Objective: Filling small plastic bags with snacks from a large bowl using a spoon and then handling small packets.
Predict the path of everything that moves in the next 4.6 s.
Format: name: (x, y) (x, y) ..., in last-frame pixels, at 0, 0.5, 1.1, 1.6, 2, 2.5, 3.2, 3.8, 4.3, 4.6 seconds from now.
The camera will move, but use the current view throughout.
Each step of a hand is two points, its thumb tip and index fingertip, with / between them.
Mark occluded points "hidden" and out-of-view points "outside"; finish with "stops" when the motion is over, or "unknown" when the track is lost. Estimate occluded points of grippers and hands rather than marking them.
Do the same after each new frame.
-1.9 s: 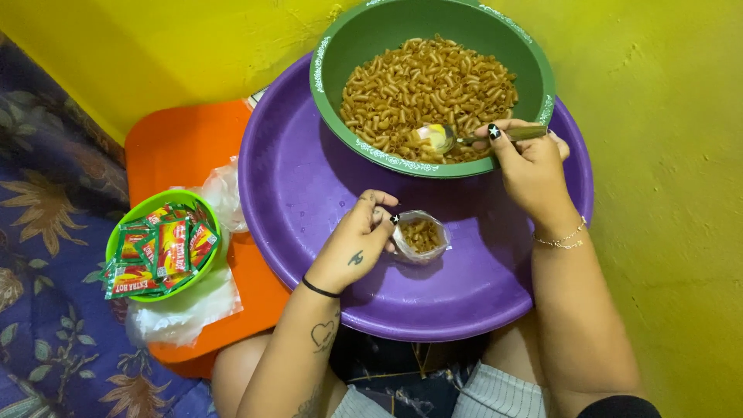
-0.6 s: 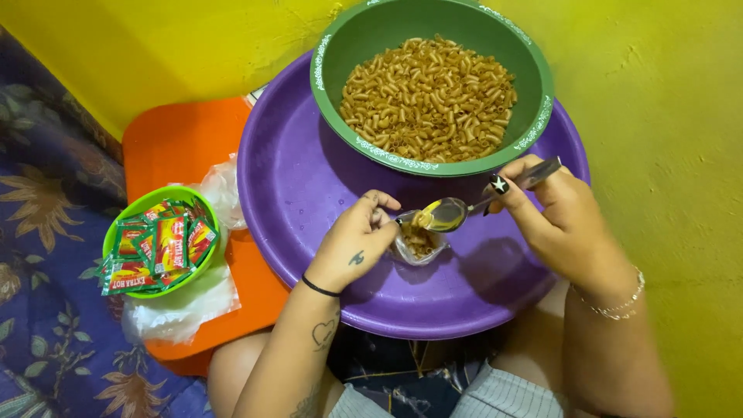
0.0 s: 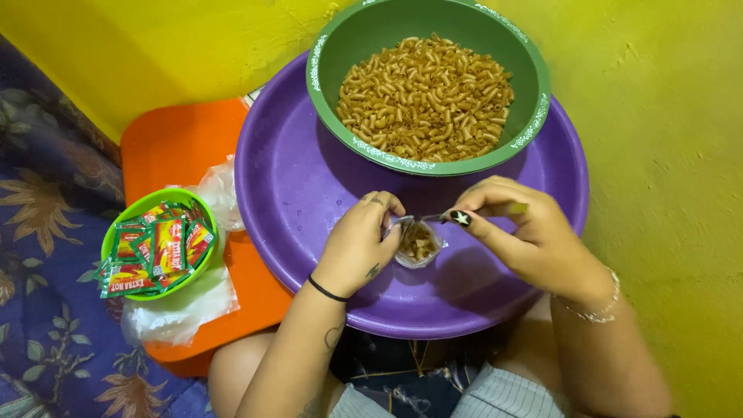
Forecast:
metal spoon: (445, 217) (447, 218) (451, 226) (453, 220) (451, 226) (449, 230) (456, 220) (449, 229) (449, 228) (460, 216)
right hand: (468, 224)/(458, 219) (471, 215)/(459, 218) (466, 219)/(463, 232) (471, 214)/(465, 225) (464, 217)/(460, 230) (463, 221)/(458, 234) (470, 212)/(461, 224) (463, 222)/(457, 235) (463, 222)/(457, 235) (473, 209)/(464, 221)

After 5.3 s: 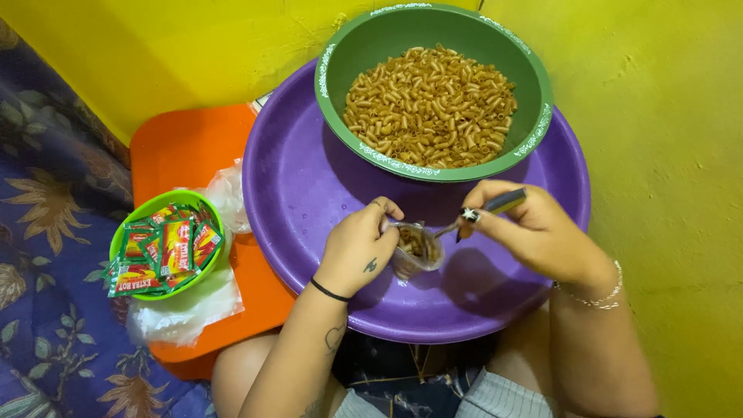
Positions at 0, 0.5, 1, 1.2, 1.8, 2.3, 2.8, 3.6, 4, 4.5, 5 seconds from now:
metal spoon: (456, 225) (502, 131) (487, 140) (489, 144) (504, 144) (483, 199) (445, 238) (449, 226) stops
left hand: (389, 236)/(397, 224) (393, 240)/(399, 229) (393, 251)/(414, 237) (394, 253)/(415, 234) (391, 251)/(413, 233) (395, 247)/(408, 229) (398, 242)/(398, 213) (391, 240)/(397, 219) (393, 243)/(398, 220) (397, 241)/(405, 216) (399, 235)/(403, 218)
right hand: (470, 219)/(463, 228) (529, 124)/(517, 129) (504, 136)/(495, 142) (509, 134)/(497, 142) (538, 126)/(531, 129) (509, 187)/(507, 178) (463, 252)/(456, 239) (472, 227)/(469, 227) (472, 224)/(470, 229) (471, 222)/(464, 229) (468, 223)/(461, 231)

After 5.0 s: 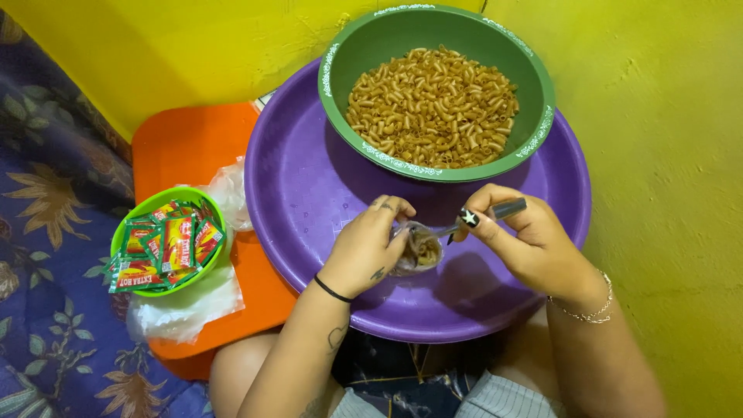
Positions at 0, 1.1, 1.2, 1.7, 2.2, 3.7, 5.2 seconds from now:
metal spoon: (454, 228) (452, 234) (457, 230) (463, 224) (521, 120) (513, 148) (492, 187)
left hand: (403, 232)/(407, 215) (398, 236)/(405, 224) (396, 235)/(399, 221) (389, 226)/(399, 214) (391, 245)/(416, 241) (392, 246)/(416, 225) (391, 242)/(416, 219)
right hand: (473, 221)/(466, 229) (464, 222)/(464, 239) (471, 217)/(470, 235) (478, 213)/(477, 227) (537, 127)/(540, 120) (560, 122)/(552, 127) (530, 175)/(521, 172)

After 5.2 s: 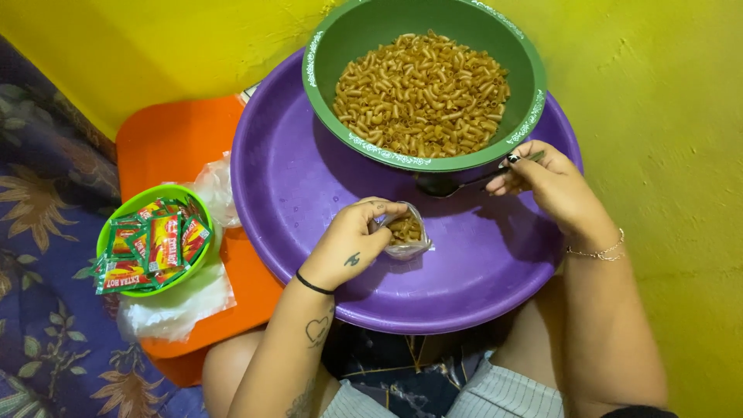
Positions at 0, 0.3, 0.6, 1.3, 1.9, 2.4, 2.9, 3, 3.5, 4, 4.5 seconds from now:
metal spoon: (482, 178) (471, 180) (465, 173) (477, 204) (493, 193) (465, 176) (470, 182) (476, 184) (461, 214) (442, 209) (437, 216)
left hand: (380, 237)/(405, 212) (381, 236)/(406, 212) (380, 239)/(408, 215) (383, 233)/(396, 214) (378, 239)/(404, 218) (376, 240)/(403, 224) (376, 238)/(400, 221) (376, 237)/(400, 223) (389, 230)/(401, 216) (379, 233)/(384, 227) (384, 233)/(397, 224)
right hand: (519, 164)/(511, 162) (508, 169)/(502, 171) (497, 171)/(486, 159) (531, 191)/(506, 186) (531, 174)/(519, 173) (491, 175)/(483, 173) (513, 177)/(498, 173) (528, 175)/(511, 172) (507, 230)/(474, 203) (450, 210)/(476, 203) (446, 214)/(467, 211)

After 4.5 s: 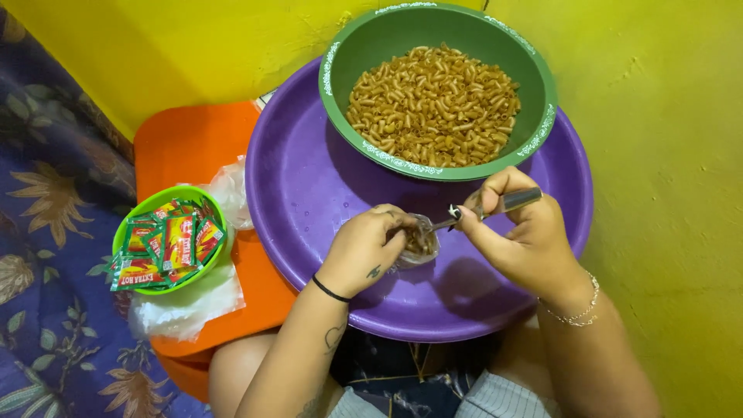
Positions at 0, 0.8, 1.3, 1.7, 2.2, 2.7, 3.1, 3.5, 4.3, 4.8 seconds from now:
metal spoon: (454, 221) (452, 221) (456, 214) (458, 212) (460, 206) (458, 212) (457, 210) (511, 161) (513, 142) (511, 145)
right hand: (463, 219)/(485, 216) (459, 213)/(480, 211) (466, 205)/(491, 208) (469, 204)/(491, 205) (467, 200)/(491, 203) (465, 203)/(488, 201) (464, 202)/(486, 200) (527, 158)/(544, 146) (548, 117)/(541, 130) (549, 123)/(546, 127)

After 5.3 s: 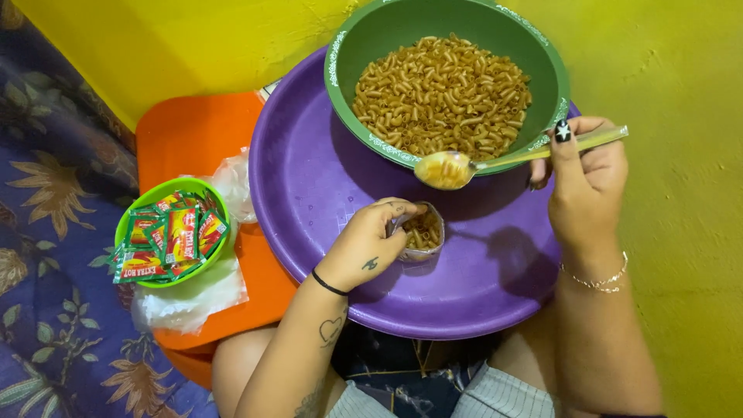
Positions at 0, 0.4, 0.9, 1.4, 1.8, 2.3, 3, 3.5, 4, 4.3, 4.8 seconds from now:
metal spoon: (519, 157) (498, 183) (454, 226) (466, 214) (458, 218) (458, 220) (473, 211) (462, 215) (464, 213) (465, 211) (522, 133)
right hand: (559, 135)/(563, 133) (528, 183)/(516, 178) (464, 221)/(469, 233) (475, 207)/(478, 222) (472, 212)/(475, 230) (473, 214)/(474, 231) (478, 203)/(479, 219) (469, 206)/(470, 223) (471, 204)/(471, 220) (474, 204)/(476, 214) (542, 127)/(536, 125)

